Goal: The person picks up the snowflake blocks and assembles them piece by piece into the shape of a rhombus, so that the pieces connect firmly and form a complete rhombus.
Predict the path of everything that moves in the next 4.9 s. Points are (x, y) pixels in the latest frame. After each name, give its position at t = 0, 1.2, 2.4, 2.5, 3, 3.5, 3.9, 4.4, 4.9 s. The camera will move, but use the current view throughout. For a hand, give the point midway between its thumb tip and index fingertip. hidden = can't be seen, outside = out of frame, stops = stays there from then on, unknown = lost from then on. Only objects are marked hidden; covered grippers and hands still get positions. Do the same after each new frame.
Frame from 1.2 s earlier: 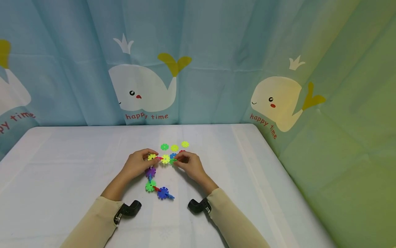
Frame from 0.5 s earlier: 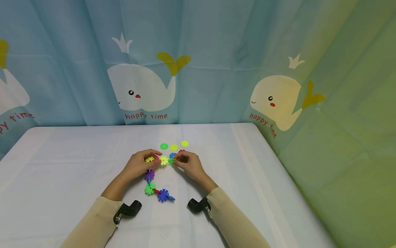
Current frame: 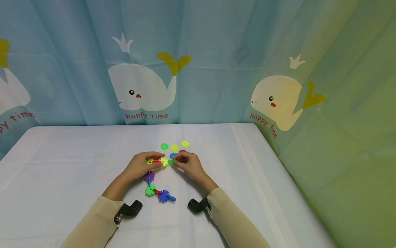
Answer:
right hand: (180, 162) (179, 163) (177, 163) (177, 163) (182, 161) (189, 156) stops

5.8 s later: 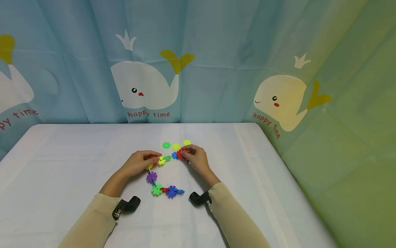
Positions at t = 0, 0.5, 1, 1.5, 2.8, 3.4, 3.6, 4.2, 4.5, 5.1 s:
red snowflake block: (181, 155) (176, 157) (175, 159) (173, 160) (173, 161) (173, 161) (172, 162) (172, 163) (172, 162) (169, 157)
right hand: (188, 151) (184, 154) (182, 155) (180, 157) (180, 158) (179, 158) (180, 159) (179, 159) (178, 158) (184, 153)

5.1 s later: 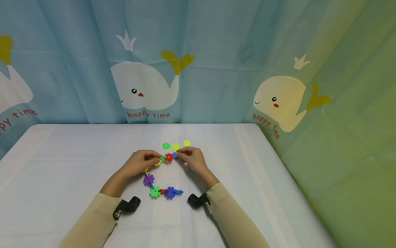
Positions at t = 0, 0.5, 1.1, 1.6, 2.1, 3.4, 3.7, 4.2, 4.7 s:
right hand: (184, 154) (185, 156) (184, 157) (182, 155) (180, 157) (178, 159) stops

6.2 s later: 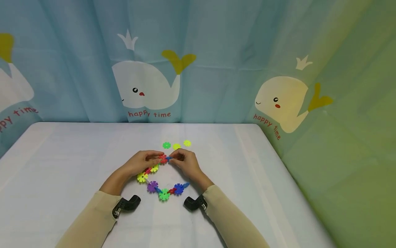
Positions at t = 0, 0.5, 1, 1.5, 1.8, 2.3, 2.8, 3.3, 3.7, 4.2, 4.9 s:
yellow snowflake block: (187, 143) (187, 143) (187, 143) (187, 143) (188, 144) (188, 143) (188, 146) (186, 152) (183, 156) (180, 157) (178, 159)
right hand: (177, 159) (177, 159) (180, 159) (194, 142) (194, 140) (195, 144) (197, 144) (195, 150) (192, 154) (189, 156) (188, 158)

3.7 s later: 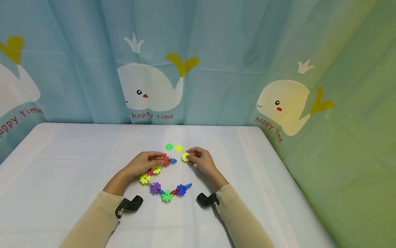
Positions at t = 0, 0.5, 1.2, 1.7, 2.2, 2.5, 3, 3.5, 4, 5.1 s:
blue snowflake block: (173, 161) (173, 160) (173, 161) (173, 160) (173, 160) (173, 161) (172, 161) (171, 162) (171, 161) (165, 158)
yellow snowflake block: (186, 157) (183, 159) (181, 161) (179, 162) (179, 161) (179, 162) (178, 162) (178, 163) (177, 162) (172, 158)
right hand: (195, 155) (191, 157) (190, 159) (189, 160) (188, 160) (188, 160) (187, 160) (187, 161) (186, 160) (190, 150)

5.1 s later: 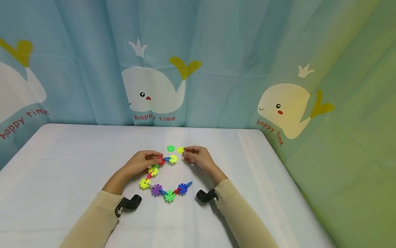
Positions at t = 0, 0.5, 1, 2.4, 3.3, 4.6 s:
yellow snowflake block: (181, 150) (180, 150) (181, 150) (180, 156) (177, 156) (176, 157)

